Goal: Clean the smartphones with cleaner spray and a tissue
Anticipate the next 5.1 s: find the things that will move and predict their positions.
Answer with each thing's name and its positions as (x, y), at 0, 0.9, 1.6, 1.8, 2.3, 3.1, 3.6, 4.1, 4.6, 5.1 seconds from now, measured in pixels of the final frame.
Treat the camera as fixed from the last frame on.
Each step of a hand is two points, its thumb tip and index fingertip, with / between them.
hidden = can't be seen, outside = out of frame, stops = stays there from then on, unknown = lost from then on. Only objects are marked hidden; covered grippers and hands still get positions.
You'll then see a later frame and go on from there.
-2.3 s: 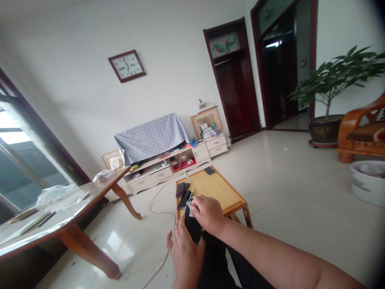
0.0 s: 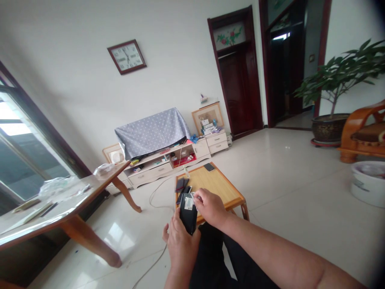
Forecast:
black smartphone with white label: (188, 214) (195, 224) (198, 225) (193, 210) (191, 202) (194, 205) (194, 203) (195, 203) (192, 209) (195, 202)
crumpled white tissue: (193, 196) (188, 204) (203, 214) (202, 206) (196, 211) (193, 217) (192, 211) (192, 205) (191, 198) (190, 197)
left hand: (191, 227)/(178, 210) (193, 237)/(191, 210) (182, 233)/(193, 206) (178, 223)/(177, 199) (197, 219)/(184, 200) (194, 222)/(183, 204) (192, 223)/(184, 204) (191, 223)/(186, 205) (191, 222)/(184, 205) (190, 226)/(185, 206)
right hand: (196, 203)/(196, 204) (192, 204)/(192, 206) (202, 220)/(203, 219) (197, 208)/(201, 211) (193, 206)/(195, 214) (199, 217)/(192, 205) (200, 221)/(191, 211) (197, 226)/(188, 213) (197, 216)/(189, 203) (194, 221)/(183, 209)

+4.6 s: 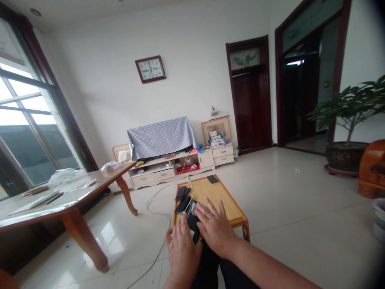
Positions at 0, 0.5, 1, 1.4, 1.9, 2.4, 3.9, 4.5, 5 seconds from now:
black smartphone with white label: (193, 221) (197, 213) (195, 226) (191, 223) (195, 224) (201, 223) (197, 218) (195, 223) (200, 230)
crumpled white tissue: (194, 209) (193, 207) (192, 206) (193, 215) (196, 211) (208, 209) (193, 226) (202, 214) (200, 209)
left hand: (191, 234)/(186, 215) (189, 238)/(187, 216) (193, 240)/(188, 217) (190, 237)/(182, 216) (192, 240)/(187, 219) (195, 241)/(193, 220) (194, 240)/(188, 219) (195, 241)/(187, 219) (198, 243)/(193, 221)
right hand: (198, 228)/(191, 214) (194, 233)/(185, 219) (198, 220)/(191, 208) (201, 234)/(191, 220) (203, 216)/(195, 212) (210, 209)/(209, 211) (199, 223)/(199, 227) (203, 220)/(202, 222) (200, 212)/(200, 215)

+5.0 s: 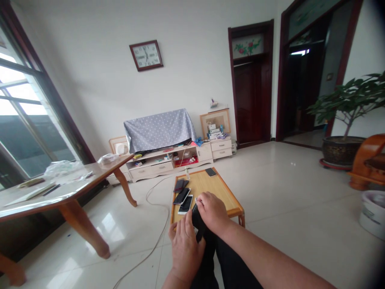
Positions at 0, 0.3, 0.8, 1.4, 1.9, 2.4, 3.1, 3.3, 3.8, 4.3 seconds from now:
black smartphone with white label: (198, 221) (199, 219) (195, 210) (200, 221) (194, 210) (197, 220) (198, 215) (198, 215) (194, 213) (196, 203)
crumpled white tissue: (198, 201) (199, 197) (193, 219) (198, 198) (194, 220) (195, 210) (208, 204) (211, 207) (205, 212) (207, 199)
right hand: (198, 204)/(198, 206) (200, 202)/(200, 206) (199, 215)/(199, 218) (198, 203)/(198, 206) (200, 217)/(200, 220) (197, 211)/(199, 214) (208, 199)/(208, 201) (208, 198)/(209, 205) (206, 205)/(204, 208) (206, 190)/(207, 194)

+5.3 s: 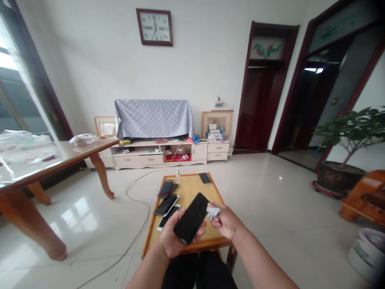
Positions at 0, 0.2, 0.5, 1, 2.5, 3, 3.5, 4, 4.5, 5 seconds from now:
black smartphone with white label: (192, 218) (196, 217) (192, 208) (190, 204) hidden hidden hidden (205, 177) stops
crumpled white tissue: (213, 211) (215, 210) (210, 210) (197, 217) hidden hidden hidden (203, 194) (200, 219) (190, 225)
left hand: (185, 209)/(200, 216) (188, 208)/(197, 213) (191, 205)/(190, 208) (191, 200)/(189, 202) unknown
right hand: (209, 206)/(211, 207) (210, 206)/(212, 206) (208, 204)/(208, 206) (198, 207)/(200, 216) unknown

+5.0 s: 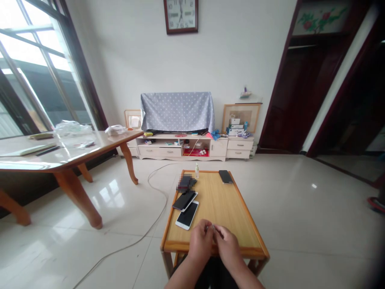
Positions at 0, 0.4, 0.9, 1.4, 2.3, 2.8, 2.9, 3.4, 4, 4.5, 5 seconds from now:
crumpled white tissue: (212, 229) (213, 222) (211, 209) (212, 209) (215, 211) (229, 231) (233, 240) (242, 270) outside (271, 271) (228, 273)
blue smartphone: (185, 184) (185, 184) (184, 182) (184, 182) (195, 205) (213, 220) (214, 222) (217, 223) (215, 217) (218, 218) (218, 218)
left hand: (212, 226)/(213, 229) (196, 213)/(197, 212) (188, 183)/(180, 180) (190, 180)/(183, 179) (200, 206)/(190, 201) (218, 245)/(205, 224) (221, 254)/(207, 230) (236, 288)/(210, 247) outside/(218, 257) outside/(226, 272) outside/(215, 275)
right hand: (213, 228)/(211, 226) (216, 218)/(213, 219) (213, 207)/(212, 208) unknown

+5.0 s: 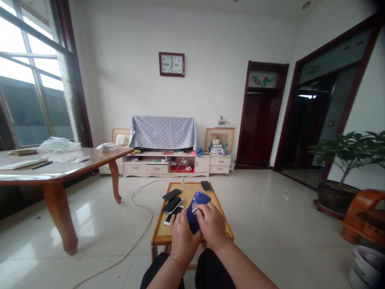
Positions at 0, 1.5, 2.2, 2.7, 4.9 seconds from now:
crumpled white tissue: (195, 208) (190, 202) (189, 198) (189, 198) (193, 210)
blue smartphone: (197, 209) (192, 198) (190, 193) (191, 193) (194, 204)
left hand: (196, 226)/(190, 210) (191, 207)/(186, 199) (189, 201)/(185, 192) (190, 200)/(185, 193) (194, 212)/(188, 204)
right hand: (202, 208)/(200, 207) (201, 190)/(201, 188) (200, 182)/(206, 178) (203, 188)/(209, 185) unknown

